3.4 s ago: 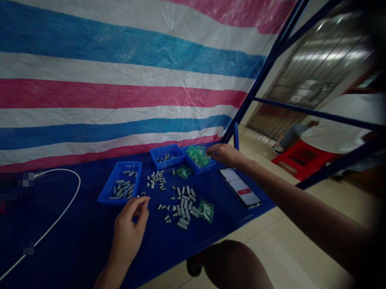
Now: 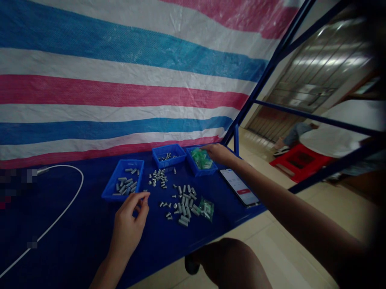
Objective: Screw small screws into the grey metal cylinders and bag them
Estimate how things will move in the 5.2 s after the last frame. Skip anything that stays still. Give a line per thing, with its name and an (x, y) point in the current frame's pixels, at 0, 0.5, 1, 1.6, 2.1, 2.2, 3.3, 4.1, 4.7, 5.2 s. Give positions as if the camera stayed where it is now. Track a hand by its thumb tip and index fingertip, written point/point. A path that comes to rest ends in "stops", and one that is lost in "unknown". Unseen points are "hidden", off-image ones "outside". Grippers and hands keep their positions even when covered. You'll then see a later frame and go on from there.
grey metal cylinder: hidden hidden hidden (154, 197) (154, 199) (152, 195) (153, 191) stops
left hand: (148, 199)/(151, 195) (151, 200)/(154, 197) (153, 203)/(157, 198) (155, 197)/(160, 200) (152, 198)/(155, 195) (149, 196)/(149, 193) (151, 194)/(153, 194) (151, 196)/(152, 195) (147, 193)/(151, 195) (150, 196)/(150, 190)
right hand: (209, 151)/(200, 148) (193, 168)/(185, 165) (182, 188)/(177, 183) (158, 198)/(152, 197) (156, 203)/(153, 198) (156, 200)/(153, 196) (156, 194)/(148, 188) (156, 195)/(149, 188) (155, 193)/(148, 188) (156, 196)/(151, 183)

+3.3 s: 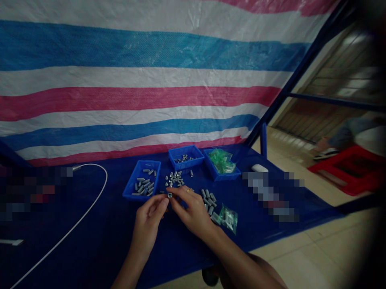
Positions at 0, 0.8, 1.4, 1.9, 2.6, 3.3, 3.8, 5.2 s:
grey metal cylinder: hidden hidden hidden hidden hidden hidden (175, 191) (168, 196)
left hand: (167, 198)/(169, 197) (167, 200)/(168, 198) (163, 197)/(167, 198) (166, 200)/(166, 193) (163, 200)/(162, 191) (149, 195)/(151, 189) (167, 201)/(172, 197) (166, 198)/(168, 195)
right hand: (172, 198)/(165, 191) (172, 199)/(165, 192) (172, 198)/(165, 191) (172, 200)/(167, 186) (172, 206)/(163, 197) (182, 191)/(181, 190) (179, 192)/(174, 191) (173, 201)/(168, 203)

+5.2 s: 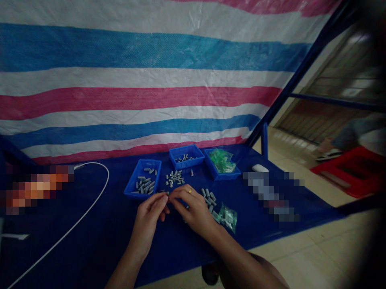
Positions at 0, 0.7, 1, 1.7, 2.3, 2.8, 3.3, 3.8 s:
grey metal cylinder: (168, 194) (168, 195) (168, 195) (148, 189) hidden hidden hidden hidden
grey metal cylinder: hidden hidden hidden hidden hidden (176, 204) (173, 198) (170, 198)
left hand: (166, 197)/(168, 194) (165, 198)/(166, 194) (165, 196)/(165, 192) (150, 191)/(149, 187) (146, 191)/(147, 186) (167, 203)/(170, 201) (172, 201)/(174, 201) (171, 200)/(172, 198)
right hand: (173, 199)/(168, 201) (171, 199)/(168, 198) (172, 198)/(169, 196) (176, 198)/(169, 194) (186, 190)/(182, 186) (178, 206)/(176, 204) (176, 201)/(169, 194) (176, 201)/(168, 195)

